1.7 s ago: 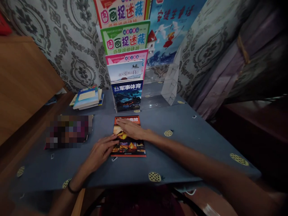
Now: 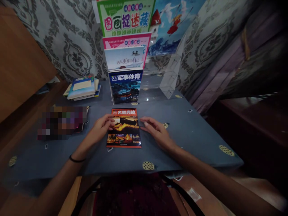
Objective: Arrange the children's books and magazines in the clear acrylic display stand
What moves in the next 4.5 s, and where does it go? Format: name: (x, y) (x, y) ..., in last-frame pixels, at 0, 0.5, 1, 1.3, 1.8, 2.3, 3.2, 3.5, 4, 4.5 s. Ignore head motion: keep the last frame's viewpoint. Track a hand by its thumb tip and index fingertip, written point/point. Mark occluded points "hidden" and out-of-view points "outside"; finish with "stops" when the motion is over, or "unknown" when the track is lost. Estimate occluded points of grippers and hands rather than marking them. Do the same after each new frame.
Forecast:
red and black landmarks book: (124, 128) (125, 128) (125, 128) (126, 127) (115, 124) (115, 122) (123, 124) (125, 121) (127, 104) (130, 81)
left hand: (111, 120)/(115, 117) (122, 120)/(123, 120) (122, 120)/(122, 119) (125, 119)/(123, 119) (120, 111)/(118, 116) (120, 114)/(118, 118) (112, 116)/(109, 116) (111, 114)/(112, 113) (114, 98)/(115, 98) (113, 76)/(116, 80)
right hand: (144, 123)/(138, 120) (143, 120)/(142, 119) (141, 119)/(141, 119) (140, 117)/(140, 118) (120, 128)/(115, 112) (124, 113)/(119, 112) (129, 111)/(126, 113) (135, 105)/(127, 109) (137, 101)/(131, 97) (144, 77)/(137, 72)

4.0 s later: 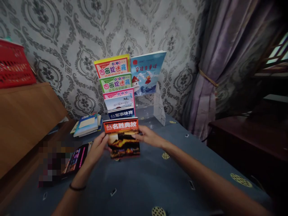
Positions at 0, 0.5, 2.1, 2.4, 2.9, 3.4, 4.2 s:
red and black landmarks book: (123, 139) (124, 119) (123, 121) stops
left hand: (112, 135)/(113, 134) (110, 117)/(113, 119) (110, 118)/(113, 117) (110, 119)/(112, 121) stops
right hand: (131, 135)/(126, 131) (133, 115)/(128, 112) (133, 115)/(127, 110) (134, 116)/(130, 112) (133, 119)/(131, 117) stops

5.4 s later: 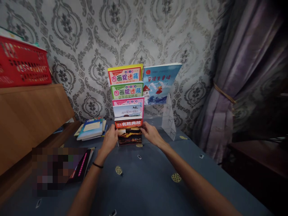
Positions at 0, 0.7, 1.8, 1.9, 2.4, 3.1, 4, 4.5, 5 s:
right hand: (142, 129)/(139, 128) (139, 130)/(138, 127) (146, 110)/(144, 106) (145, 109)/(143, 105) (142, 106)/(143, 110) (143, 107)/(143, 111) (149, 114)/(147, 115) (145, 118)/(142, 116) (145, 120)/(140, 118)

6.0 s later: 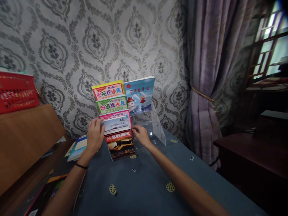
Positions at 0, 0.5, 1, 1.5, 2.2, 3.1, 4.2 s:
pink hidden-picture book: (115, 116) (115, 116) (115, 116) (115, 116) (117, 118) (117, 116) (148, 81)
left hand: (103, 125)/(104, 120) (104, 123)/(107, 120) (104, 124)/(107, 120) (104, 123)/(107, 121) (106, 119)/(107, 115) (108, 116)/(106, 118) (116, 121)/(115, 112)
right hand: (133, 130)/(129, 128) (133, 130)/(129, 128) (132, 128)/(129, 127) (126, 118)/(127, 121) (130, 123)/(129, 121) (128, 120)/(129, 124) (163, 76)/(160, 80)

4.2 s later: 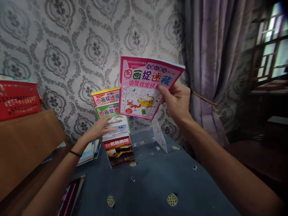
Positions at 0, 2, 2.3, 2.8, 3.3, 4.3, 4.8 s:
pink hidden-picture book: (145, 89) (139, 94) (141, 92) (141, 92) (142, 87) (141, 93) (140, 96)
left hand: (114, 127)/(113, 118) (123, 95)/(125, 93) (126, 99)/(129, 95) (129, 96)/(127, 96) (131, 91)/(128, 93) (129, 97)/(129, 97) (129, 97)/(127, 97)
right hand: (159, 84)/(156, 88) (151, 87)/(148, 87) (152, 86)/(149, 87) (152, 87)/(149, 87) (154, 82)/(151, 81) (152, 88)/(149, 87) (150, 91)/(148, 90)

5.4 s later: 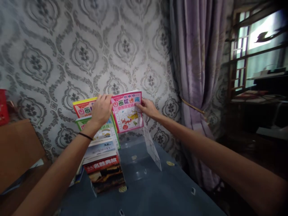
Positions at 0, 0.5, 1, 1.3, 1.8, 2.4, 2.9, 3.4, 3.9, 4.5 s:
pink hidden-picture book: (128, 112) (127, 112) (128, 112) (127, 112) (127, 112) (128, 112) (128, 112) (128, 113) (126, 114) (120, 115)
left hand: (112, 103)/(114, 96) (111, 102)/(111, 95) (110, 99)/(112, 99) (112, 99)/(112, 97) (107, 102)/(107, 97) (103, 102)/(103, 102) (104, 102)/(109, 94) (84, 100)/(92, 94) (74, 111)/(81, 104) (62, 151)/(68, 142)

